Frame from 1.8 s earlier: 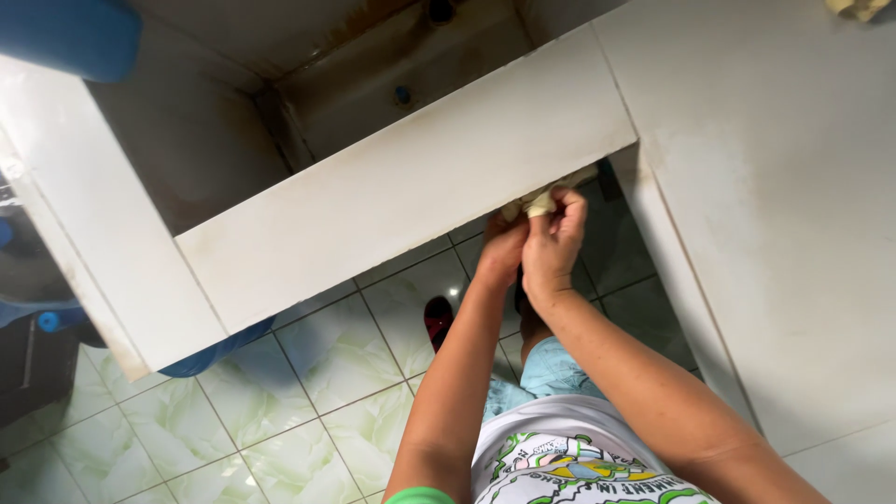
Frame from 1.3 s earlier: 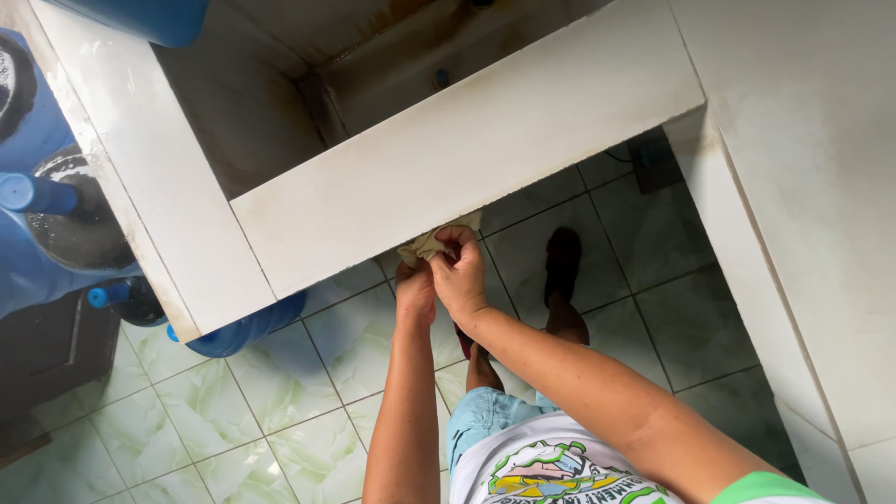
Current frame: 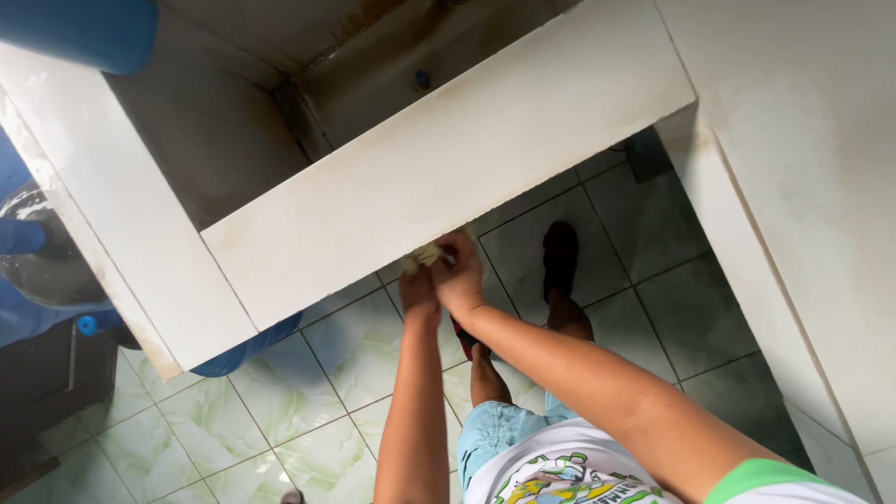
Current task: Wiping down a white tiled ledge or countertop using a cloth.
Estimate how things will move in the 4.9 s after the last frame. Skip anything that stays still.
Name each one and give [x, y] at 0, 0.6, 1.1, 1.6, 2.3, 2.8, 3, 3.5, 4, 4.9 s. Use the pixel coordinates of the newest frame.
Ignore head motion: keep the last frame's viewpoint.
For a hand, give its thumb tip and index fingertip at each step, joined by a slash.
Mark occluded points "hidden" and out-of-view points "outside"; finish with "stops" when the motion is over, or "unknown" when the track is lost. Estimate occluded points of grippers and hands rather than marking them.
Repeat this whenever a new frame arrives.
pale yellow wiping cloth: [424, 258] [539, 201] [554, 204] [345, 274] [483, 200] [424, 267] [319, 324] [257, 331] [305, 258] [195, 193]
left hand: [423, 259]/[428, 252] [534, 208]/[531, 200] [539, 199]/[537, 194] [345, 278]/[350, 284] [492, 209]/[495, 211] [423, 267]/[436, 261] [315, 325]/[334, 313] [270, 374]/[280, 375] [339, 285]/[305, 276] [180, 192]/[172, 186]
right hand: [440, 260]/[440, 243] [547, 198]/[551, 185] [551, 202]/[562, 190] [352, 279]/[352, 266] [495, 200]/[502, 185] [432, 267]/[441, 256] [328, 321]/[332, 310] [255, 293]/[258, 289] [330, 282]/[301, 263] [183, 166]/[207, 167]

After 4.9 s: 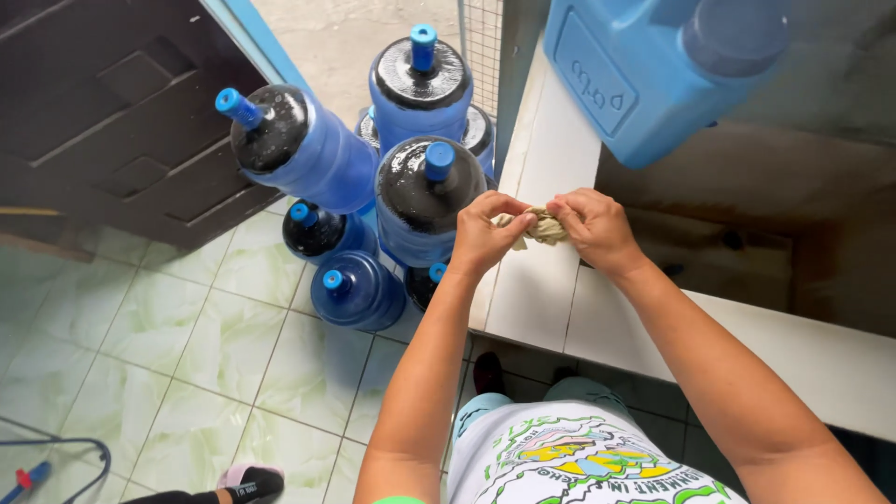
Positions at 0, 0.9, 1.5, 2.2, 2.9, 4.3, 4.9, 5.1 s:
pale yellow wiping cloth: [536, 227] [546, 321] [540, 205] [517, 146] [510, 346] [493, 92] [492, 270] [496, 345]
left hand: [532, 220]/[527, 211] [527, 293]/[519, 252] [547, 203]/[547, 169] [512, 193]/[519, 164] [517, 354]/[509, 327] [477, 124]/[490, 101] [474, 294]/[481, 271] [481, 374]/[488, 352]
right hand: [550, 204]/[554, 213] [572, 321]/[578, 295] [556, 211]/[551, 174] [535, 193]/[527, 163] [534, 356]/[513, 325] [511, 134]/[496, 104] [514, 297]/[492, 280] [524, 378]/[500, 361]

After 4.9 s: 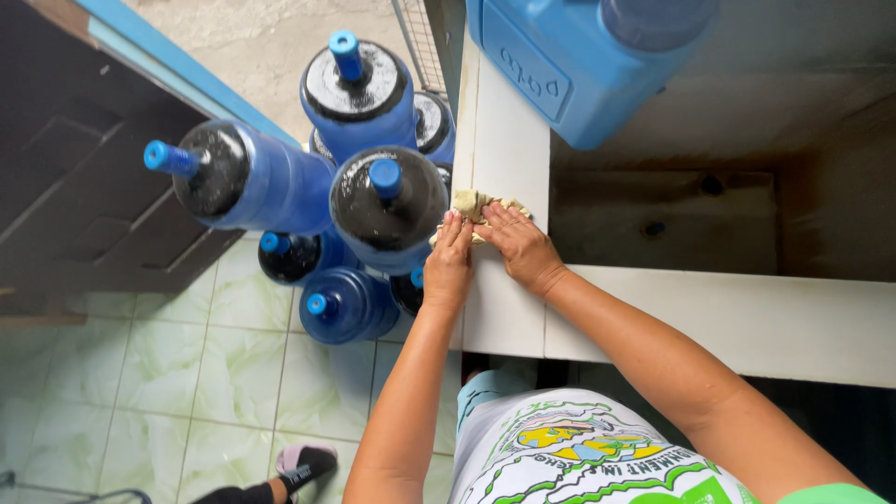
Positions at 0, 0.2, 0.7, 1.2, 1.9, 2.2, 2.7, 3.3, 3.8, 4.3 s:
pale yellow wiping cloth: [477, 216] [492, 287] [492, 300] [518, 281] [581, 234] [610, 315] [689, 315] [639, 249] [655, 266] [726, 303]
left hand: [465, 243]/[468, 219] [482, 318]/[486, 295] [497, 330]/[499, 307] [519, 312]/[526, 290] [578, 263]/[584, 237] [609, 348]/[618, 328] [686, 347]/[674, 304] [632, 264]/[635, 232] [639, 286]/[648, 265] [714, 324]/[725, 295]
right hand: [503, 238]/[478, 224] [523, 314]/[497, 300] [541, 329]/[511, 315] [572, 316]/[536, 293] [616, 270]/[595, 246] [660, 351]/[634, 330] [722, 346]/[701, 322] [647, 275]/[641, 243] [684, 296]/[662, 274] [748, 334]/[731, 313]

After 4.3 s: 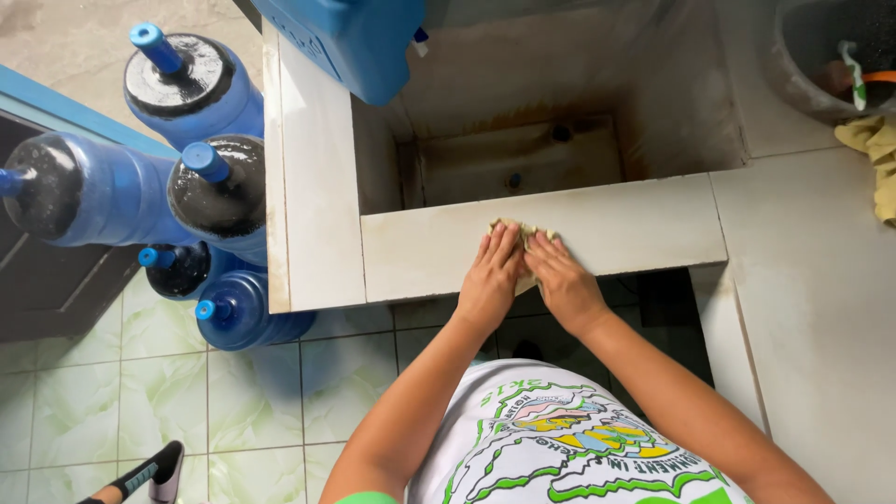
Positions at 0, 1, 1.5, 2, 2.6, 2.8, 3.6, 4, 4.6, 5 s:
pale yellow wiping cloth: [522, 245] [569, 214] [569, 156] [602, 221] [658, 172] [658, 138] [749, 206] [805, 258] [788, 83] [799, 165]
left hand: [516, 267]/[521, 238] [568, 226]/[573, 201] [563, 160]/[566, 135] [599, 238]/[609, 213] [648, 207]/[653, 162] [651, 163]/[657, 121] [734, 243]/[741, 204] [783, 293]/[803, 252] [761, 113]/[781, 76] [780, 193]/[791, 161]
right hand: [544, 271]/[527, 254] [595, 233]/[582, 217] [590, 160]/[577, 144] [645, 239]/[625, 226] [669, 204]/[669, 171] [669, 163]/[664, 138] [769, 246]/[755, 224] [794, 301]/[797, 275] [778, 119]/[787, 85] [810, 200]/[804, 179]

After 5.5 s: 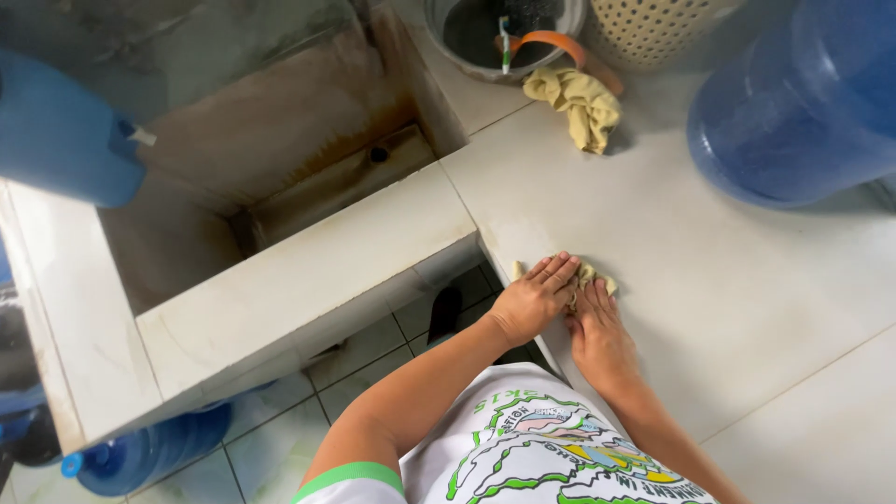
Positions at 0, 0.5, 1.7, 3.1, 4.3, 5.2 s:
pale yellow wiping cloth: [577, 284] [561, 210] [585, 388] [563, 350] [579, 368] [728, 377]
left hand: [557, 299]/[572, 275] [550, 216]/[568, 202] [543, 378]/[578, 385] [512, 341]/[544, 344] [538, 367]/[566, 364] [698, 384]/[737, 373]
right hand: [574, 323]/[581, 289] [565, 236]/[571, 209] [559, 429]/[576, 402] [525, 373]/[548, 354] [550, 400]/[567, 379] [700, 405]/[735, 383]

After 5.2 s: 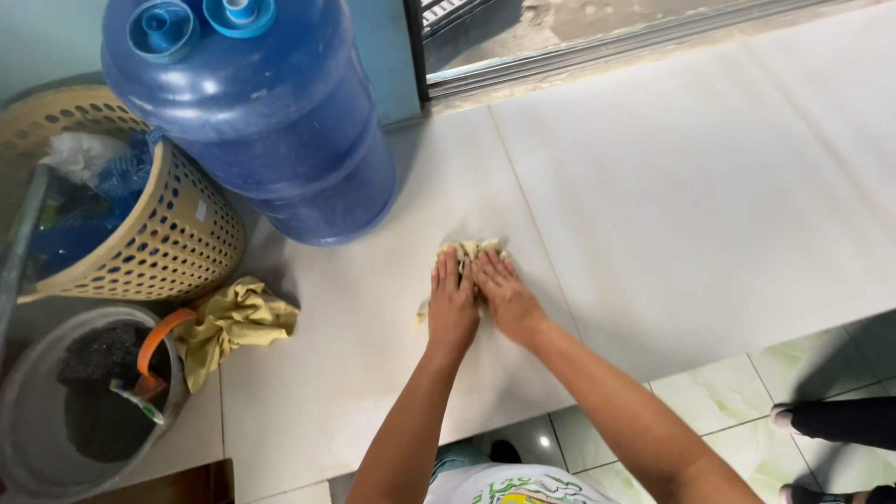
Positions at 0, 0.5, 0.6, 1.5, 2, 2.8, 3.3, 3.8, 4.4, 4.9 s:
pale yellow wiping cloth: [469, 265] [452, 150] [452, 153] [547, 385] [548, 337] [499, 221] [477, 121] [479, 144] [571, 341] [580, 353]
left hand: [471, 287]/[467, 258] [456, 169]/[450, 146] [456, 165]/[450, 142] [540, 417]/[543, 393] [551, 370]/[547, 343] [513, 248]/[504, 219] [489, 143]/[480, 117] [496, 168]/[488, 148] [594, 380]/[583, 349] [602, 384]/[588, 352]
right hand: [488, 291]/[474, 262] [466, 173]/[452, 148] [467, 169]/[453, 146] [577, 425]/[557, 397] [579, 373]/[563, 344] [522, 251]/[513, 221] [492, 141]/[485, 117] [510, 170]/[500, 149] [621, 382]/[600, 350] [625, 383]/[605, 357]

